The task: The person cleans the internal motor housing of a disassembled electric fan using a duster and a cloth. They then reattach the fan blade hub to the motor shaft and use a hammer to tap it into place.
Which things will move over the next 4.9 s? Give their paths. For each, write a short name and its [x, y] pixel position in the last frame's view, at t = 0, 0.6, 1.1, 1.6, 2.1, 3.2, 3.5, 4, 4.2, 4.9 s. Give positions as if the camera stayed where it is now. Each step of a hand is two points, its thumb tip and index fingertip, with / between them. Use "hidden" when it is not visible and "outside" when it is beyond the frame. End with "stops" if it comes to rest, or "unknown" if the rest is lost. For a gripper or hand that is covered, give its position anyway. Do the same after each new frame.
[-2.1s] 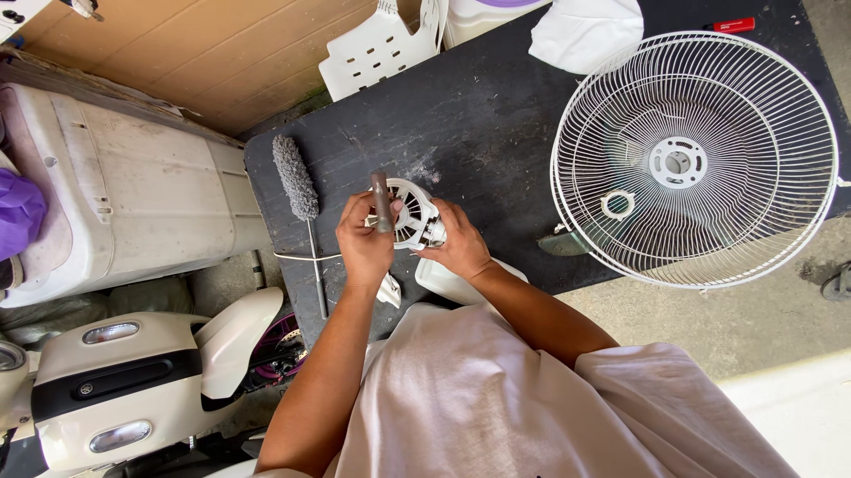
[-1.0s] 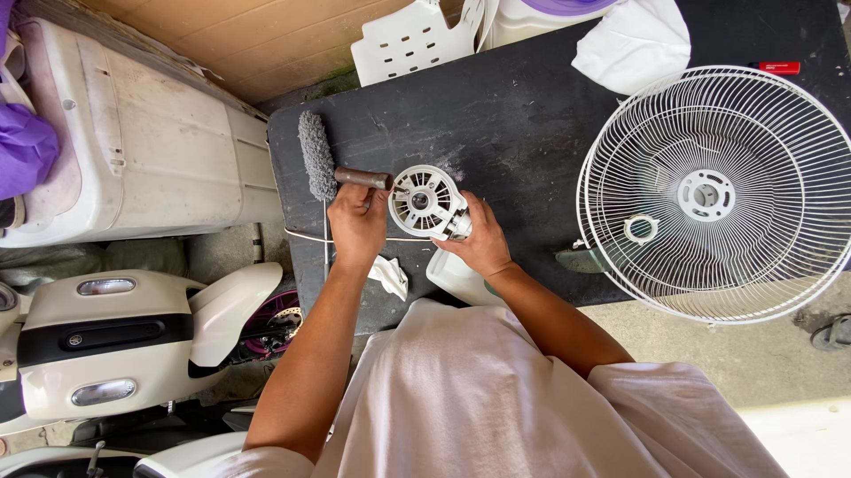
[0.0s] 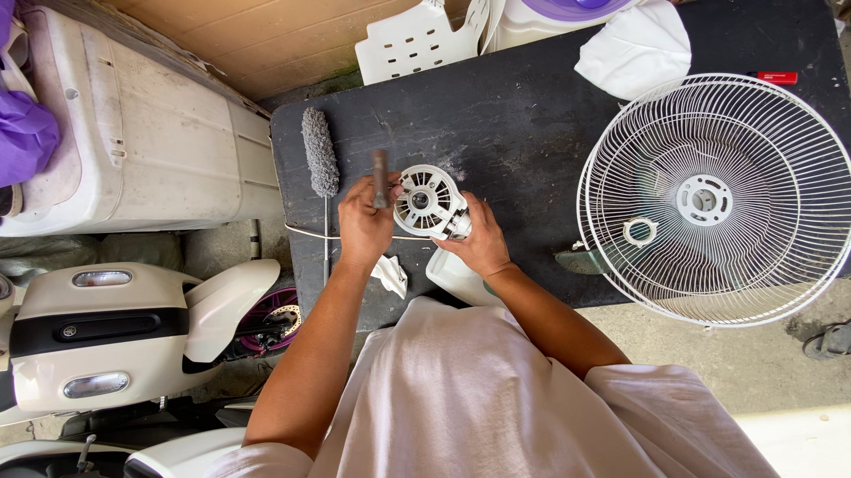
rusty T-handle wrench: [380, 179] [400, 187] [386, 177] [396, 170] [405, 175] [395, 177] [401, 184] [338, 221] [338, 247] [352, 225]
left hand: [401, 188]/[397, 181] [409, 186]/[410, 180] [409, 180]/[408, 174] [404, 180]/[405, 174] [412, 184]/[408, 181] [408, 184]/[404, 175] [412, 185]/[410, 179] [352, 233]/[348, 244] [349, 259]/[342, 262] [355, 276]/[354, 272]
right hand: [434, 238]/[466, 190] [434, 240]/[466, 189] [436, 237]/[467, 189] [434, 239]/[466, 190] [434, 239]/[467, 189] [435, 239]/[468, 190] [435, 239]/[468, 190] [435, 240]/[468, 194] [436, 241]/[467, 196] [434, 248]/[468, 209]

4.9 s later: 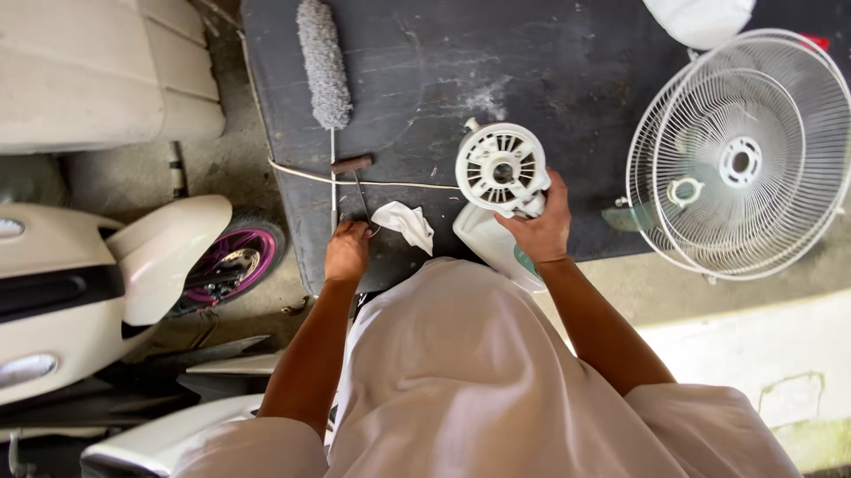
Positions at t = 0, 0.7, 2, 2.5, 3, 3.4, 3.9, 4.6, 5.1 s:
left hand: [369, 234]/[367, 229] [468, 195]/[468, 184] [498, 193]/[499, 178] [498, 192]/[501, 177] [500, 189]/[498, 179] [501, 187]/[505, 175] stops
right hand: [496, 212]/[545, 170] [498, 213]/[551, 173] [502, 212]/[557, 172] stops

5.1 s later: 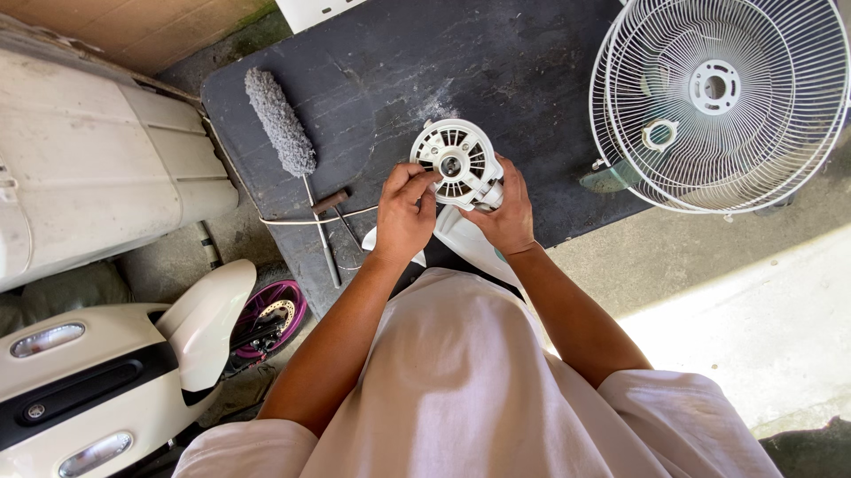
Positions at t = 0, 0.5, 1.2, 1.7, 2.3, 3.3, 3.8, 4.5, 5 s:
white fan motor housing with base: [456, 169] [458, 166] [461, 165] [462, 161] [457, 164] [462, 165] [467, 154] [464, 158] [464, 160]
rusty T-handle wrench: [332, 204] [332, 204] [377, 215] [410, 191] [419, 198] [453, 188] [435, 212] [439, 179] [432, 179]
left hand: [435, 186]/[439, 175] [346, 232]/[339, 238] [413, 204]/[412, 199] [444, 186]/[445, 180] [450, 190]/[444, 181] [467, 186]/[454, 180] [470, 188]/[462, 184] [469, 182]/[467, 172] [455, 181]/[454, 172]
right hand: [456, 205]/[497, 153] [457, 205]/[493, 154] [463, 203]/[503, 149] [469, 202]/[508, 147] stops

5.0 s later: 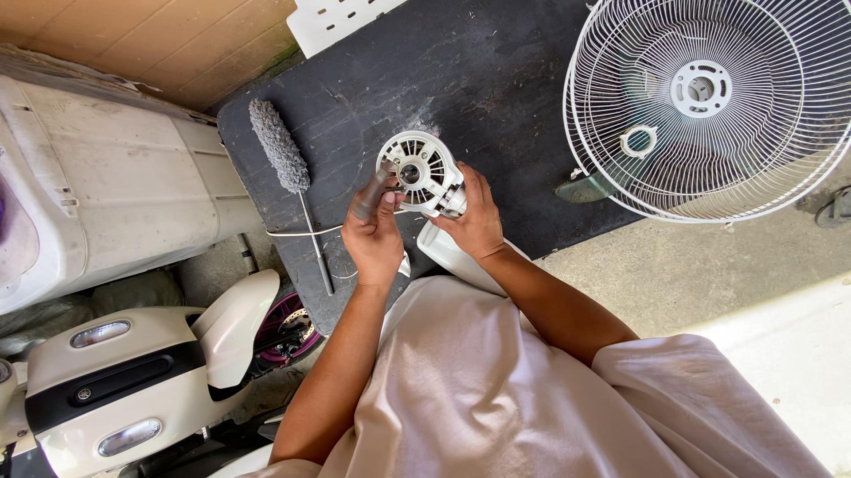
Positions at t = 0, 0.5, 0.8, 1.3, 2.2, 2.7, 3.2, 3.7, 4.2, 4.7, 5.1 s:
white fan motor housing with base: [422, 177] [422, 176] [424, 176] [422, 177] [410, 194] [411, 196] [407, 196] [408, 212] [416, 221] [427, 221] [421, 227]
rusty T-handle wrench: [375, 193] [370, 201] [359, 200] [377, 215] [367, 218] [366, 237] [365, 232] [339, 233] [356, 221] [377, 201] [377, 206]
left hand: [394, 194]/[394, 186] [395, 199]/[394, 180] [373, 203]/[369, 179] [393, 227]/[389, 182] [379, 225]/[365, 210] [354, 246]/[359, 236] [364, 257]/[357, 246] [356, 224]/[358, 227] [374, 209]/[379, 197] [396, 199]/[404, 181] [392, 205]/[400, 190]
right hand: [428, 215]/[462, 160] [430, 214]/[464, 161] [430, 214]/[464, 162] [433, 215]/[466, 160] [430, 233]/[445, 180] [428, 232]/[443, 181] [428, 233]/[442, 181] [427, 245]/[440, 194] [434, 194]/[443, 168] [450, 215]/[469, 169] [441, 230]/[453, 168]

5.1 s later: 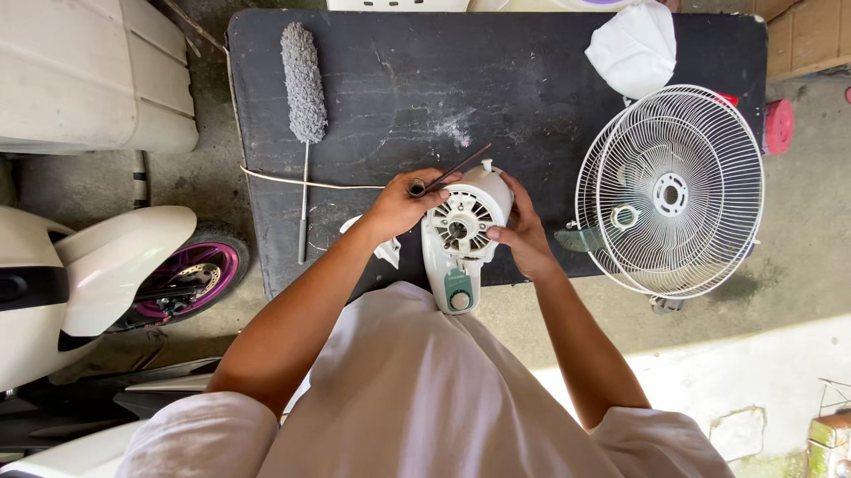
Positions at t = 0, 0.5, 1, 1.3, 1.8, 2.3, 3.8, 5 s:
white fan motor housing with base: [464, 222] [463, 210] [452, 213] [454, 213] [453, 212] [454, 213] [461, 211] [471, 205]
rusty T-handle wrench: [428, 185] [399, 262] [403, 264] [406, 264] [406, 270] [407, 269] [426, 260] [438, 248]
left hand: [450, 191]/[457, 177] [415, 254]/[416, 241] [421, 258]/[420, 248] [425, 258]/[424, 250] [425, 262]/[423, 255] [426, 260]/[425, 253] [436, 259]/[418, 233] [431, 269]/[440, 233]
right hand: [489, 232]/[504, 174] [477, 223]/[509, 173] [466, 227]/[495, 169] [467, 226]/[495, 167] [467, 224]/[493, 166] [468, 225]/[494, 168] [461, 230]/[501, 172] [468, 223]/[511, 171]

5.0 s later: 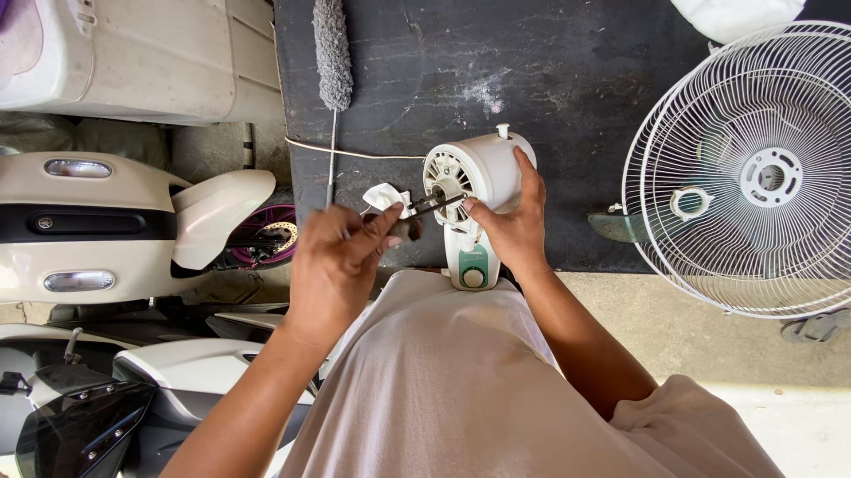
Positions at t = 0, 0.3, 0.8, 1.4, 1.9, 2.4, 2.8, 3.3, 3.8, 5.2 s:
white fan motor housing with base: [472, 186] [471, 184] [473, 187] [475, 188] [484, 180] [490, 177] [501, 171] [497, 173] [503, 173] [506, 173]
rusty T-handle wrench: [399, 223] [392, 215] [394, 225] [433, 181] [458, 148] [495, 134] [503, 72] [530, 73] [473, 132] [463, 167]
left hand: [394, 244]/[399, 207] [394, 244]/[386, 209] [398, 252]/[402, 228] [462, 195]/[457, 175] [483, 157]/[475, 143] [494, 140]/[498, 129] [516, 98]/[522, 87] [522, 100]/[517, 88] [526, 120]/[526, 106] [528, 136]/[510, 141]
right hand: [467, 206]/[519, 150] [466, 207]/[517, 151] [468, 206]/[518, 151] [487, 181]/[514, 136] [495, 159]/[512, 126] [517, 135]/[522, 119] [529, 126]/[529, 117] [529, 125]/[523, 121] [529, 122]/[531, 113] [522, 172]/[544, 125]

